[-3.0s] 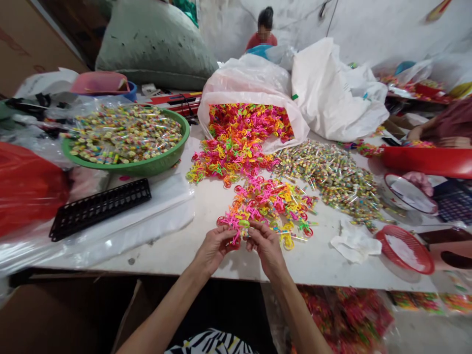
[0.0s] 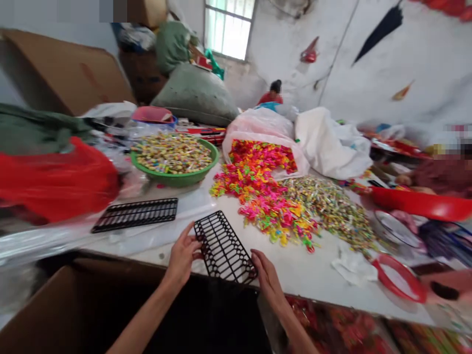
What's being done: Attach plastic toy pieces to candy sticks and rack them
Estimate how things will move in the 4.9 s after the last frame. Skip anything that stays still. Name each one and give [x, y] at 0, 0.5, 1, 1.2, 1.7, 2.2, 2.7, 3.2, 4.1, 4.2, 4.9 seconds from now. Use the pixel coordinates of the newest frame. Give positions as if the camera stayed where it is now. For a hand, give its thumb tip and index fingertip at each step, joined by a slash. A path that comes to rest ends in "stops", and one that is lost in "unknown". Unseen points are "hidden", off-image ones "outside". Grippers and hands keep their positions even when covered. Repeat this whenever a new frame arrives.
black plastic slotted rack: [223, 248] [238, 250] [243, 255] [247, 251] stops
green and red toy bicycle on candy stick: hidden hidden hidden [275, 228] [277, 231] [280, 236] [272, 231] [249, 234] [246, 237] [245, 238] [241, 232]
pink and red toy bicycle on candy stick: hidden hidden hidden hidden hidden [263, 210] [241, 215] [208, 215] [223, 226] [223, 227] [221, 230]
left hand: [201, 239]/[194, 220] [218, 240]/[219, 231] [225, 248]/[222, 238] [226, 252]/[223, 245] [226, 224]/[229, 222] [264, 213]/[265, 216] [242, 224]/[242, 222] [219, 223]/[215, 221] [226, 229]/[224, 231] [225, 229]/[224, 230] [223, 233]/[224, 234]
right hand: [254, 257]/[248, 252] [278, 225]/[275, 227] [288, 238]/[287, 234] [276, 236]/[276, 237] [280, 234]/[277, 232] [282, 240]/[280, 238] [271, 241]/[273, 240] [244, 243]/[244, 241] [244, 244]/[244, 243] [244, 244]/[244, 243] [234, 241]/[234, 239]

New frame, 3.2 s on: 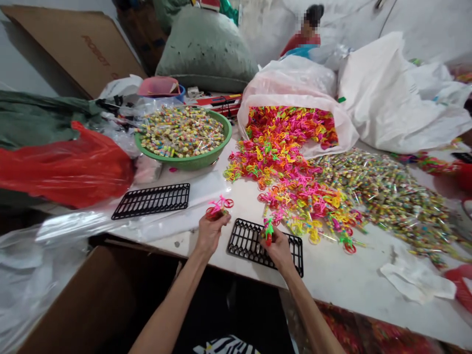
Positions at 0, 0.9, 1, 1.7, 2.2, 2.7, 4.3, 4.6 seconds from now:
green and red toy bicycle on candy stick: [268, 230] [266, 233] [265, 234] [259, 228] [244, 249] [233, 257] [237, 262] [237, 262]
pink and red toy bicycle on candy stick: [219, 206] [240, 217] [240, 218] [239, 221] [237, 226] [236, 226] [261, 230] [261, 230]
left hand: [232, 216]/[227, 213] [241, 221]/[239, 223] [241, 221]/[239, 222] [238, 225]/[239, 226] [237, 229]/[237, 232] [236, 229]/[237, 231] [249, 225]/[251, 208] [253, 227]/[254, 207]
right hand: [263, 239]/[262, 235] [263, 239]/[263, 238] [263, 239]/[263, 238] [251, 237]/[250, 234] [235, 254]/[235, 254] [241, 259]/[234, 256] [248, 226]/[255, 203] [245, 230]/[247, 208]

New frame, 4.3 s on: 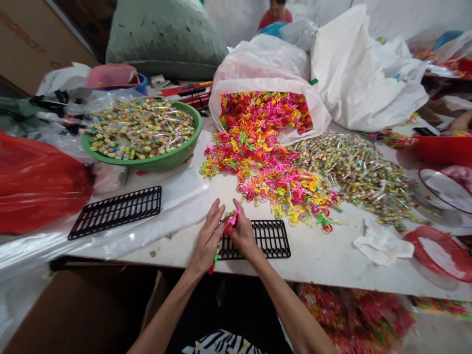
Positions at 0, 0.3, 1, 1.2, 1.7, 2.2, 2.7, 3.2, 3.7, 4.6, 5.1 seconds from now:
pink and red toy bicycle on candy stick: [233, 220] [224, 223] [225, 229] [226, 231] [227, 237] [227, 237] [227, 237] [228, 234] [239, 226] [239, 274] [231, 257]
pink and red toy bicycle on candy stick: hidden hidden [245, 200] [253, 199] [253, 219] [252, 229] [266, 209] [246, 202] stops
left hand: [224, 224]/[226, 205] [227, 226]/[228, 205] [224, 227]/[232, 212] [225, 227]/[232, 212] [224, 221]/[228, 206] [214, 222]/[219, 207] [225, 225]/[226, 206] [225, 225]/[223, 204] [231, 225]/[229, 205] [239, 245]/[240, 245] [237, 238]/[235, 243]
right hand: [227, 224]/[233, 199] [224, 229]/[224, 205] [250, 211]/[251, 214] [260, 211]/[262, 209] [245, 228]/[248, 227] [243, 234]/[244, 234] [257, 222]/[256, 217] [228, 226]/[226, 230] [246, 222]/[244, 223] [255, 247]/[243, 245] [244, 251]/[241, 254]

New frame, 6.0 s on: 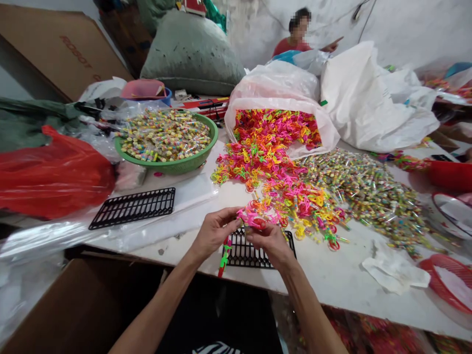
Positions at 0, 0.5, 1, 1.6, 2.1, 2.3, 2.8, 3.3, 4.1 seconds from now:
pink and red toy bicycle on candy stick: [252, 218] [246, 226] [233, 228] hidden hidden hidden hidden hidden hidden
pink and red toy bicycle on candy stick: [255, 209] [255, 209] [255, 209] [256, 245] [232, 262] [232, 268] stops
pink and yellow toy bicycle on candy stick: hidden hidden hidden hidden hidden [257, 206] [259, 212] [251, 218] [239, 226]
left hand: [244, 221]/[247, 210] [234, 222]/[237, 208] [238, 226]/[240, 208] [239, 231]/[243, 213] [239, 230]/[241, 212] [240, 232]/[242, 213] [239, 235]/[246, 216] [239, 234]/[247, 216] [243, 233]/[249, 213]
right hand: [247, 238]/[249, 232] [240, 230]/[241, 229] [259, 229]/[258, 226] [243, 251]/[245, 251] [245, 248]/[240, 244] [266, 219]/[260, 219] [262, 232]/[265, 230] unknown

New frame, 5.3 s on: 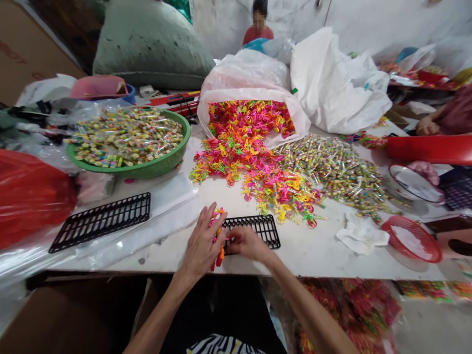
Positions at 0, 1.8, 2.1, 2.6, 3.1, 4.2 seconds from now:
yellow and pink toy bicycle on candy stick: hidden [233, 213] [230, 216] [224, 211] stops
right hand: [234, 235]/[230, 229] [228, 220]/[226, 221] [231, 222]/[229, 219] [277, 192]/[276, 193] [273, 185]/[272, 184] unknown

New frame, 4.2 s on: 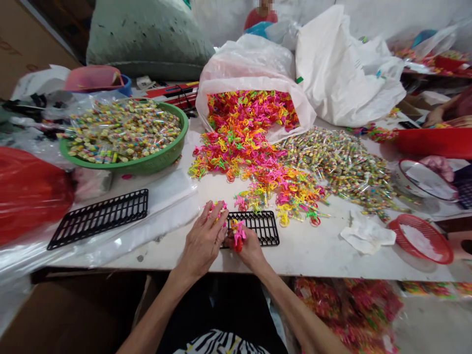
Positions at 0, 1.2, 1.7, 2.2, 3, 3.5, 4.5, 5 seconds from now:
pink and red toy bicycle on candy stick: hidden [239, 199] [235, 211] [241, 214] [226, 216] [230, 216] [227, 208] [236, 209]
left hand: [224, 229]/[230, 210] [226, 228]/[230, 208] [224, 228]/[229, 207] [222, 226]/[228, 206] [222, 224]/[227, 204] [211, 223]/[214, 200] [224, 225]/[231, 205] [224, 226]/[229, 204]

